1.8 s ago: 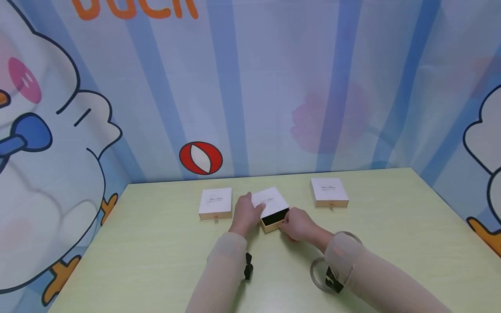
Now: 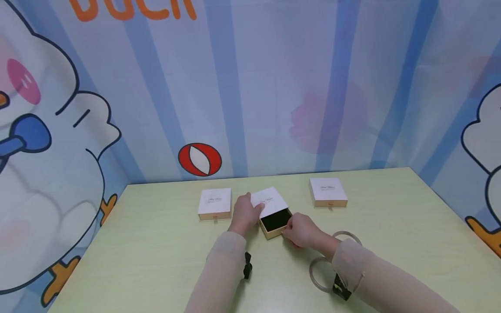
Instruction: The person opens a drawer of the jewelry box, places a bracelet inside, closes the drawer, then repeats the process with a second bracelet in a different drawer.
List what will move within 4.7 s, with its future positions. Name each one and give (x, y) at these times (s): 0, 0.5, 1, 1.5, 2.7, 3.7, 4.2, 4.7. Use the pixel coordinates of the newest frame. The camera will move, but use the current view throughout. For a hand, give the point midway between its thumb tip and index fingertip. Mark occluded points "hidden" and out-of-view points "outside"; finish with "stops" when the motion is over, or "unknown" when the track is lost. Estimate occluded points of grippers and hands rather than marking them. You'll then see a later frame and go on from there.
right hand: (284, 230) (284, 232) (286, 234) (289, 236) (290, 240) (289, 241) (302, 251) (311, 252)

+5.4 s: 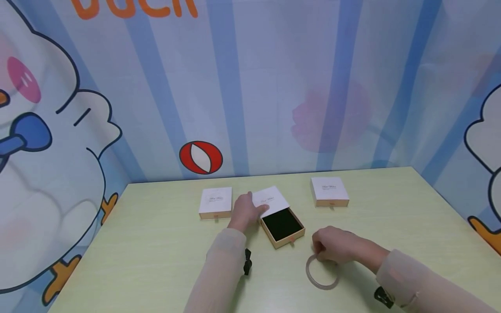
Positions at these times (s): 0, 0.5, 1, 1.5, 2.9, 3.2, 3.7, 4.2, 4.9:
pale translucent bangle bracelet: (323, 271) (319, 269) (318, 265) (317, 262) (315, 253) (314, 251) (312, 247) (311, 243) (309, 239)
right hand: (312, 249) (312, 248) (313, 246) (312, 244) (311, 235) (310, 233) (309, 230) (308, 227) (306, 224)

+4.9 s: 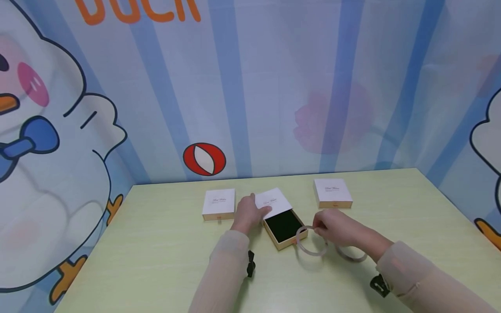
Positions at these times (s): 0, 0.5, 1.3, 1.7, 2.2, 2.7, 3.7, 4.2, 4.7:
pale translucent bangle bracelet: (312, 241) (309, 237) (306, 234) (305, 232) (304, 231) (302, 229) (299, 228) stops
right hand: (309, 225) (307, 222) (305, 219) (304, 219) (304, 218) (303, 216) stops

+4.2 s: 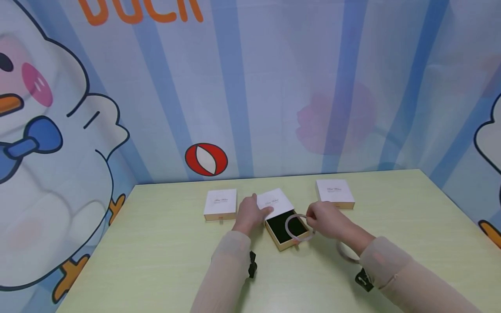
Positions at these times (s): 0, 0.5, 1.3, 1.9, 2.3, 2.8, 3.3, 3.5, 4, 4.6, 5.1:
pale translucent bangle bracelet: (299, 227) (298, 226) (296, 226) (296, 226) (294, 226) (292, 227) (291, 226) (290, 226) (288, 227) stops
right hand: (302, 216) (302, 215) (301, 215) (299, 214) (297, 214) (296, 215) (295, 215) (295, 214) (294, 217) stops

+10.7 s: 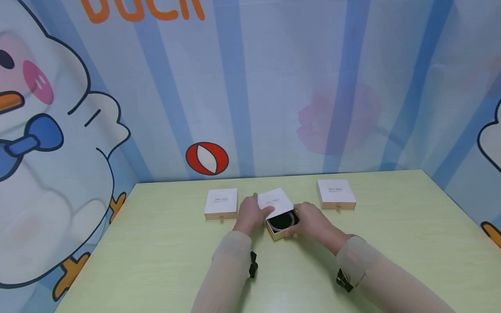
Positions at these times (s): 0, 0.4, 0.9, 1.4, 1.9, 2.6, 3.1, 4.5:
white jewelry box with sliding drawer: (278, 212) (278, 211) (276, 210) (275, 209) (274, 207) (272, 206) stops

